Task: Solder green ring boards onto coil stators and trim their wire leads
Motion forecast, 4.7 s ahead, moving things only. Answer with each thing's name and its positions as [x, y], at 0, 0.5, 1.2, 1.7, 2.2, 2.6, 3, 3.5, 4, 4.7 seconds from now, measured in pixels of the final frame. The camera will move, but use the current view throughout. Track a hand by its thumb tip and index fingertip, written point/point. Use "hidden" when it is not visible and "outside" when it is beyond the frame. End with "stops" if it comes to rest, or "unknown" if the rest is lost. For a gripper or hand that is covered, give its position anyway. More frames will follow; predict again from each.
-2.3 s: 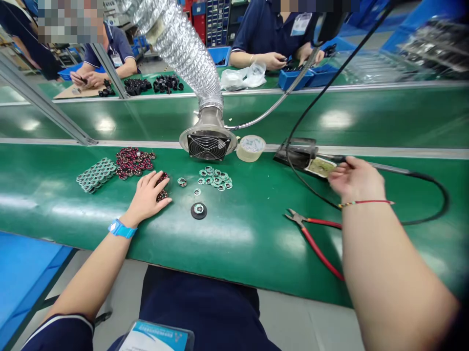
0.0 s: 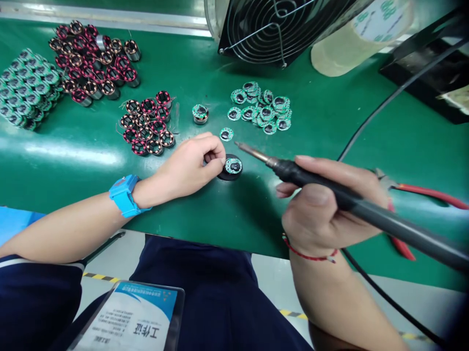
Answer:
soldering iron: [344, 198] [322, 196] [310, 195] [249, 172] [258, 176] [262, 183] [277, 189] [310, 194] [303, 191] [255, 168]
left hand: [215, 161]/[220, 167] [217, 160]/[220, 167] [216, 160]/[218, 167] [215, 161]/[218, 167] [219, 174]/[219, 176] [225, 168]/[225, 171] [217, 164]/[221, 172] stops
right hand: [302, 186]/[300, 160] [300, 184]/[291, 166] [299, 187]/[304, 164] [232, 177]/[226, 146] [229, 179]/[237, 143] [234, 183]/[236, 150] [253, 177]/[256, 146] [318, 190]/[294, 167] [308, 187]/[290, 167] [230, 178]/[240, 144]

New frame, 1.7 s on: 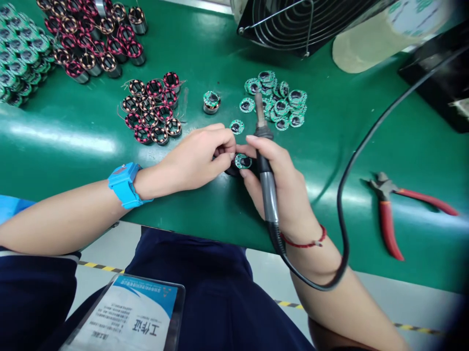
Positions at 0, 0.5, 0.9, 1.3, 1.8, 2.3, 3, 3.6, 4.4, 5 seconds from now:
soldering iron: [265, 168] [275, 172] [279, 180] [300, 187] [349, 195] [339, 191] [274, 163] [287, 169] [310, 173] [311, 187]
green ring board: [243, 161] [244, 163] [248, 162] [245, 162] [246, 161] [245, 161] [242, 164] [249, 165] [267, 169] [255, 180]
left hand: [224, 154]/[227, 161] [227, 168]/[227, 171] [234, 162]/[234, 166] [226, 158]/[230, 166] [225, 158]/[228, 166] [224, 157]/[228, 166] [225, 158]/[227, 165] [232, 166]/[239, 161] [245, 168]/[250, 158] [250, 160]/[263, 156]
right hand: [241, 173]/[243, 138] [238, 174]/[255, 136] [244, 179]/[256, 143] [267, 173]/[279, 140] [351, 191]/[320, 165] [337, 188]/[314, 165] [239, 174]/[259, 136] [244, 175]/[269, 140] [250, 181]/[295, 147] [245, 188]/[299, 165]

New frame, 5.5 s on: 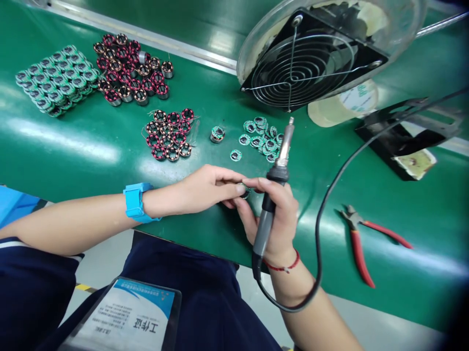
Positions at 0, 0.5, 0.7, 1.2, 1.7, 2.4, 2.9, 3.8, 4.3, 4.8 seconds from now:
soldering iron: [271, 195] [296, 202] [305, 204] [337, 212] [354, 167] [300, 200] [293, 193] [263, 193] [305, 184] [312, 190]
red-wound coil stator: [241, 190] [221, 158] [221, 150] [222, 129] stops
green ring board: [244, 191] [224, 156] [224, 148] [224, 125] stops
copper and red coil stator: hidden hidden hidden hidden hidden [213, 161] [263, 184] [240, 187] [244, 190] [239, 186]
green ring board: [235, 155] [235, 155] [235, 155] [235, 155] [235, 155] [235, 155] [236, 155] [238, 155] [262, 176] [271, 180]
copper stator with green board: [218, 135] [217, 130] [217, 129] [214, 109] stops
left hand: [247, 189]/[254, 195] [219, 148]/[221, 141] [223, 154]/[220, 154] unknown
right hand: [234, 199]/[255, 177] [251, 202]/[290, 180] [260, 201]/[302, 180] [301, 193]/[316, 172] [337, 143]/[342, 125] [259, 192]/[281, 171] [250, 195]/[285, 170] [241, 194]/[248, 170] [248, 190]/[291, 171] [261, 190]/[304, 164]

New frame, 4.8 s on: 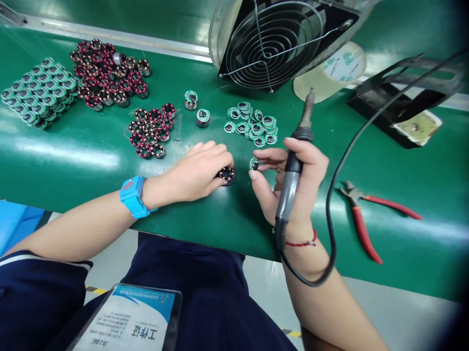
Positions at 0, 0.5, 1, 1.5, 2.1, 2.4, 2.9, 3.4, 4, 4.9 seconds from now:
soldering iron: [293, 168] [258, 177] [250, 176] [259, 173] [248, 173] [286, 200] [295, 210] [290, 209] [286, 209] [295, 214]
green ring board: [254, 164] [228, 173] [228, 172] [228, 173] [223, 172] [226, 172] stops
left hand: [224, 178]/[225, 173] [212, 171]/[220, 167] [221, 169]/[223, 171] [222, 171]/[224, 172] [220, 164]/[221, 170] [215, 168]/[218, 172] stops
right hand: [247, 176]/[281, 142] [229, 184]/[238, 154] [225, 182]/[232, 152] [228, 180]/[239, 150] [230, 176]/[227, 154] [263, 181]/[282, 157] [272, 197]/[268, 188] [270, 195]/[267, 191] [266, 199]/[265, 182] [266, 201]/[261, 195]

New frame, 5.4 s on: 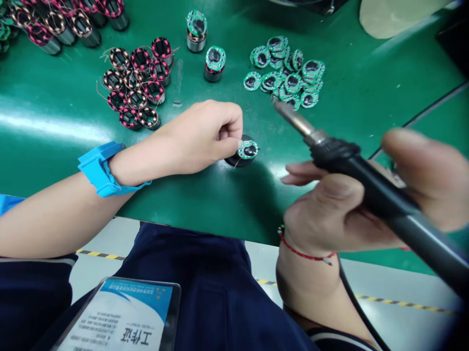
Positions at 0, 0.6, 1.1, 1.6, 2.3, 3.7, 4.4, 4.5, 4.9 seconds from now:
soldering iron: [377, 192] [284, 163] [288, 169] [325, 190] [369, 205] [276, 157] [285, 178] [297, 172] [290, 179]
left hand: [231, 143]/[230, 149] [226, 149]/[226, 155] [241, 149]/[237, 150] [229, 143]/[231, 152] [229, 140]/[227, 149] [218, 160]/[221, 155] [239, 146]/[237, 153] [237, 146]/[237, 153] [236, 145]/[234, 154]
right hand: [320, 187]/[406, 130] [246, 160]/[261, 122] [250, 170]/[260, 132] [285, 164]/[322, 115] [358, 195]/[319, 162] [238, 164]/[256, 123] [253, 168]/[260, 137] [259, 166]/[269, 132] [257, 165]/[264, 134]

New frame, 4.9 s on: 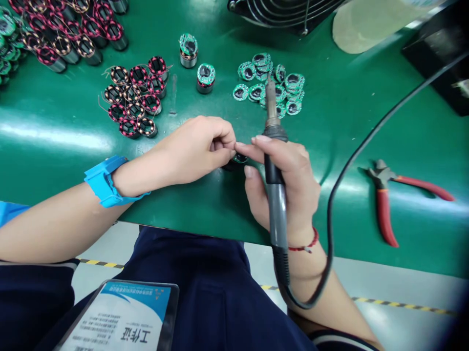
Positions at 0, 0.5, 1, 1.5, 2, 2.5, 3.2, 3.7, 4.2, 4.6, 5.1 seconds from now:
soldering iron: [275, 180] [349, 186] [338, 197] [352, 186] [283, 162] [290, 171] [307, 171] [288, 168] [306, 164] [311, 165] [305, 177]
copper and red coil stator: [237, 159] [237, 157] [238, 158] [238, 157] [237, 152] [232, 151] [248, 146] [251, 158] [201, 102] [212, 79] [212, 79]
green ring board: [240, 156] [241, 154] [241, 152] [241, 154] [248, 154] [254, 157] [260, 159] [255, 158] [203, 96] [216, 67] [216, 67]
small bunch of coil stators: [136, 98] [136, 98] [136, 98] [136, 98] [136, 98] [136, 98] [136, 98] [136, 98] [136, 98] [132, 89] [125, 97]
left hand: [228, 150]/[226, 159] [226, 149]/[225, 159] [224, 149]/[222, 158] [222, 150]/[223, 158] [229, 154]/[237, 150] [236, 155]/[236, 153] [251, 145]/[263, 141] [256, 153]/[263, 161] [209, 93]/[211, 85] [175, 75]/[166, 65] [236, 158]/[279, 139]
right hand: [247, 168]/[249, 141] [326, 180]/[335, 136] [330, 186]/[299, 162] [316, 183]/[354, 140] [242, 166]/[262, 128] [247, 170]/[272, 133] [252, 174]/[286, 142] [240, 171]/[271, 131] [253, 170]/[303, 128] [258, 170]/[307, 128] [246, 173]/[292, 124]

